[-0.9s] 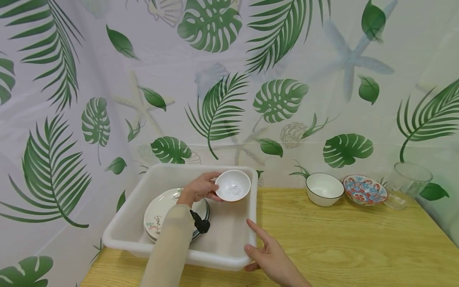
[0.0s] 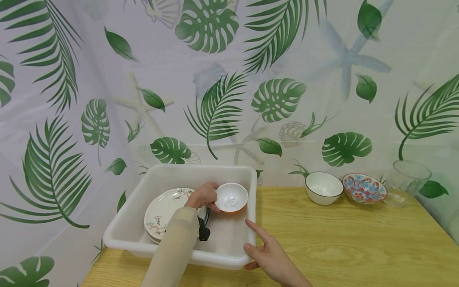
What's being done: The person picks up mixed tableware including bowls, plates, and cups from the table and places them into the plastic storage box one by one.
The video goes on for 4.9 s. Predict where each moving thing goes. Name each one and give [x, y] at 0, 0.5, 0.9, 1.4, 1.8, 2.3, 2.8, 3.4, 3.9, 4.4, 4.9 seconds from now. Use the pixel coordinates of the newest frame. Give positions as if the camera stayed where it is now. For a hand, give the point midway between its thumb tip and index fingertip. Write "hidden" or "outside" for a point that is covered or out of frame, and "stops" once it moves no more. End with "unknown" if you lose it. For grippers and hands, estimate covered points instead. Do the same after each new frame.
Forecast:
left hand: [227, 192] [229, 191] [226, 185] [227, 169] [231, 159] [238, 165] [239, 176] [241, 190] [245, 195] [253, 201] [258, 207]
right hand: [251, 225] [251, 224] [250, 224] [250, 224] [250, 224] [250, 224] [250, 223] [254, 220] [279, 204] [338, 192] [367, 204]

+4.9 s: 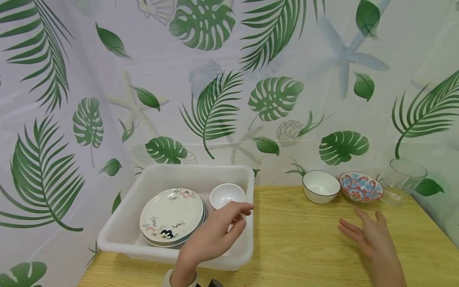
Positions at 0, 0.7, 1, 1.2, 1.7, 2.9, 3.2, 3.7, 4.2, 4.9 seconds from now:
red and blue patterned bowl: [360, 187] [360, 187] [360, 187] [361, 187] [361, 189] [364, 209] [363, 210] [362, 212] [360, 213] [353, 199]
left hand: [255, 207] [258, 212] [257, 212] [258, 213] [258, 214] [260, 216] [260, 216] [259, 216] [259, 217] [260, 211]
right hand: [364, 203] [364, 196] [363, 190] [362, 189] [363, 191] [371, 209] [368, 210] [368, 213] [368, 213] [363, 199]

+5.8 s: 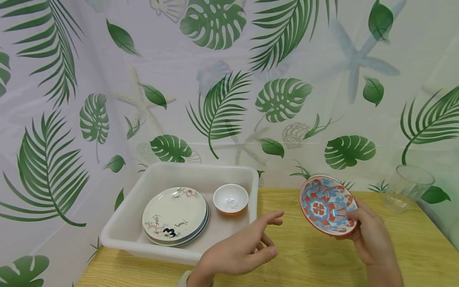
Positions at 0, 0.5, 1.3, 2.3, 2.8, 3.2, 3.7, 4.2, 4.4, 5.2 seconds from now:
red and blue patterned bowl: [329, 206] [311, 233] [295, 248] [256, 221] [243, 206] [235, 185] [230, 177] [231, 184] [231, 189] [230, 192]
left hand: [283, 222] [288, 220] [284, 222] [261, 192] [249, 182] [236, 167] [228, 167] [230, 175] [230, 177] [228, 180]
right hand: [342, 193] [321, 205] [302, 215] [279, 206] [269, 203] [257, 209] [254, 214] stops

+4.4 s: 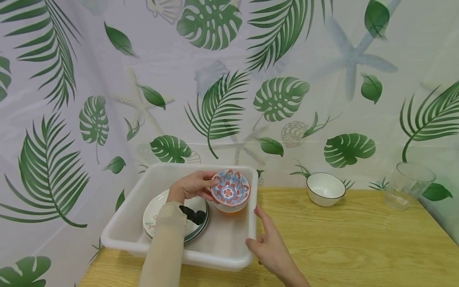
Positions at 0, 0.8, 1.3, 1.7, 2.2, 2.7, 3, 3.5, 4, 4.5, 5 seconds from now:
left hand: [229, 177] [227, 180] [227, 182] [226, 183] [226, 185] [225, 186] [224, 187] [223, 184] [222, 175] [227, 162] [234, 162]

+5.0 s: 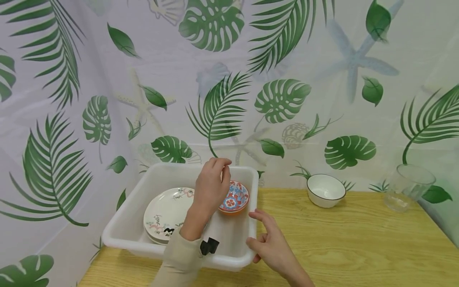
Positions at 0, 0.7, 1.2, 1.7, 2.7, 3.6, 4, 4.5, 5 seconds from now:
left hand: [235, 163] [236, 187] [243, 192] [242, 192] [242, 193] [239, 191] stops
right hand: [252, 219] [252, 219] [258, 216] [272, 213] [320, 202] [348, 194] [339, 189] stops

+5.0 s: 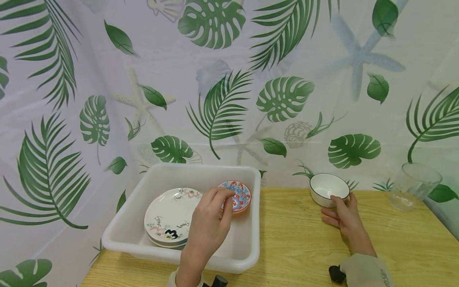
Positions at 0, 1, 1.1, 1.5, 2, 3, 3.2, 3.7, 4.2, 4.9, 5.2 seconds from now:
white bowl with black rim: [330, 191] [331, 193] [332, 194] [331, 198] [328, 203] [325, 202] [324, 198] [319, 191] [308, 192] [298, 207] [295, 216]
right hand: [339, 190] [340, 192] [340, 193] [338, 197] [339, 202] [336, 199] [335, 194] [331, 187] [321, 186] [313, 192] [310, 196]

